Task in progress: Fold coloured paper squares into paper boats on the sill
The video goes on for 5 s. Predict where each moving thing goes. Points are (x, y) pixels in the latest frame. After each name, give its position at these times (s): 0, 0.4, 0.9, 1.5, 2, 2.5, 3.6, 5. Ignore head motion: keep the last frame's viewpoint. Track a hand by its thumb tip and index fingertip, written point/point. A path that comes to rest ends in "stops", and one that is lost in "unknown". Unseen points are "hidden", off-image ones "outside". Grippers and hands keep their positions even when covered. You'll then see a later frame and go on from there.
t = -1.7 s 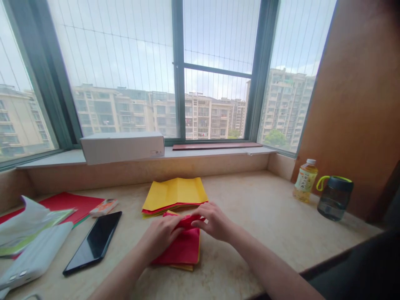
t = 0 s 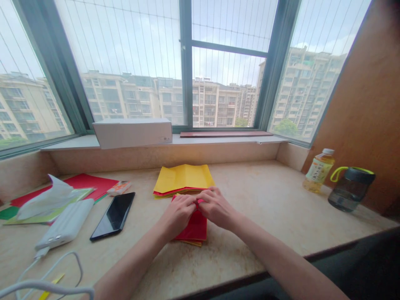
red paper boat: (199, 203) (225, 182) (274, 181) (274, 187) stops
red origami paper: (195, 227) (195, 227) (195, 227) (195, 227) (188, 222) (193, 218) (193, 195) (195, 188)
left hand: (196, 209)/(200, 210) (186, 198)/(188, 197) (183, 196)/(185, 199) (182, 202)/(184, 198) (184, 204)/(184, 195) (185, 200)/(184, 197) (184, 190)/(184, 189) (189, 195)/(179, 177)
right hand: (199, 207)/(198, 210) (230, 183)/(230, 184) (282, 180)/(282, 182) (205, 190)/(206, 192) (206, 200)/(204, 202) (210, 194)/(206, 195) (214, 187)/(212, 187) (212, 190)/(215, 176)

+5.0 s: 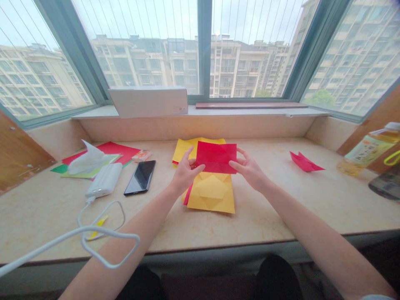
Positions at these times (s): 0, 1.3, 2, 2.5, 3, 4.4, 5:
red origami paper: (216, 157) (213, 169) (212, 169) (213, 171) (218, 179) (213, 172) (215, 173)
left hand: (206, 166)/(195, 148) (207, 164)/(207, 165) (216, 172)/(215, 173) (217, 174)/(218, 172) (212, 165)/(217, 174) (210, 167)/(209, 166) (218, 176)/(221, 180)
right hand: (231, 162)/(233, 149) (227, 171)/(221, 170) (229, 165)/(224, 159) (224, 171)/(225, 169) (224, 176)/(218, 171) (229, 180)/(210, 180) (219, 180)/(218, 180)

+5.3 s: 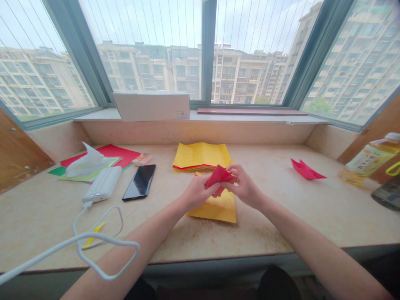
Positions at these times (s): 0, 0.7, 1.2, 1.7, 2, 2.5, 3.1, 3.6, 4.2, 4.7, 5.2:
left hand: (222, 185)/(225, 186) (218, 177)/(218, 178) (218, 176)/(221, 175) (217, 175)/(214, 165) (217, 173)/(216, 168) (222, 179)/(220, 174) (217, 177)/(213, 161) (220, 179)/(214, 163) (222, 186)/(212, 163) (221, 183)/(215, 169) (220, 187)/(219, 168)
right hand: (223, 183)/(226, 173) (227, 175)/(225, 175) (228, 176)/(225, 174) (227, 176)/(227, 168) (224, 182)/(220, 170) (228, 174)/(222, 181) (227, 176)/(222, 171) (226, 179)/(221, 171) (230, 171)/(226, 171) (229, 173)/(226, 172) (225, 183)/(219, 173)

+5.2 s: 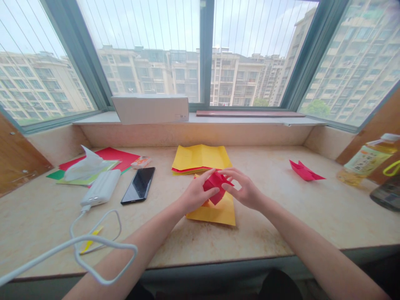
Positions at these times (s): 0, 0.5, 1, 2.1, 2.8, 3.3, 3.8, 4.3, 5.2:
red origami paper: (216, 187) (217, 187) (218, 189) (217, 189) (216, 179) (216, 176) (222, 181) (220, 189) (211, 178)
left hand: (220, 190)/(218, 170) (221, 193)/(222, 174) (221, 195)/(221, 172) (220, 182)/(222, 186) (213, 172)/(214, 173) (211, 173)/(210, 171) (218, 183)/(219, 183) (220, 184)/(222, 186) (210, 174)/(208, 172)
right hand: (224, 186)/(218, 175) (229, 180)/(222, 169) (226, 181)/(218, 173) (221, 185)/(213, 177) (225, 181)/(219, 171) (227, 177)/(223, 169) (230, 172)/(229, 163) (224, 182)/(221, 169) (222, 188)/(215, 179)

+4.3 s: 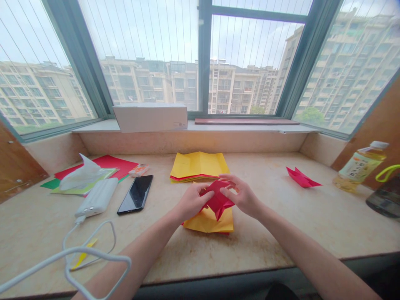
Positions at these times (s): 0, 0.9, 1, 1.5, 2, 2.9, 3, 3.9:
red origami paper: (218, 197) (209, 186) (209, 187) (217, 196) (208, 186) (208, 186) (209, 185) (211, 183)
left hand: (218, 193)/(220, 194) (208, 182)/(206, 180) (208, 182)/(206, 180) (219, 194)/(220, 189) (209, 183)/(209, 180) (210, 183)/(211, 182) (210, 183)/(212, 181) (216, 187)/(214, 184)
right hand: (221, 190)/(218, 177) (220, 196)/(213, 187) (221, 194)/(214, 187) (223, 185)/(223, 184) (215, 189)/(216, 177) (216, 192)/(209, 185) (214, 195)/(207, 184) (218, 191)/(216, 188)

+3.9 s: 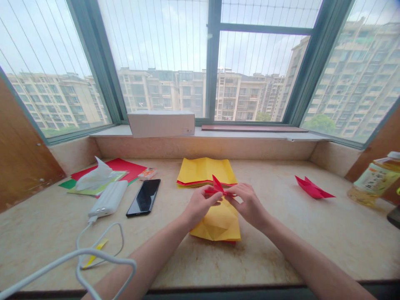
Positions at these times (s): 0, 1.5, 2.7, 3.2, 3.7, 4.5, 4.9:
red origami paper: (218, 189) (226, 191) (223, 202) (223, 204) (221, 203) (221, 200) (221, 199)
left hand: (224, 194)/(222, 190) (225, 196)/(223, 198) (222, 206)/(223, 202) (220, 205)/(218, 205) (224, 208)/(224, 205) (222, 205)/(221, 206) (221, 201)/(219, 202)
right hand: (226, 197)/(223, 195) (231, 188)/(228, 187) (229, 206)/(224, 203) (230, 203)/(226, 206) (227, 204)/(226, 205) (224, 203)/(224, 205) (223, 201)/(224, 203)

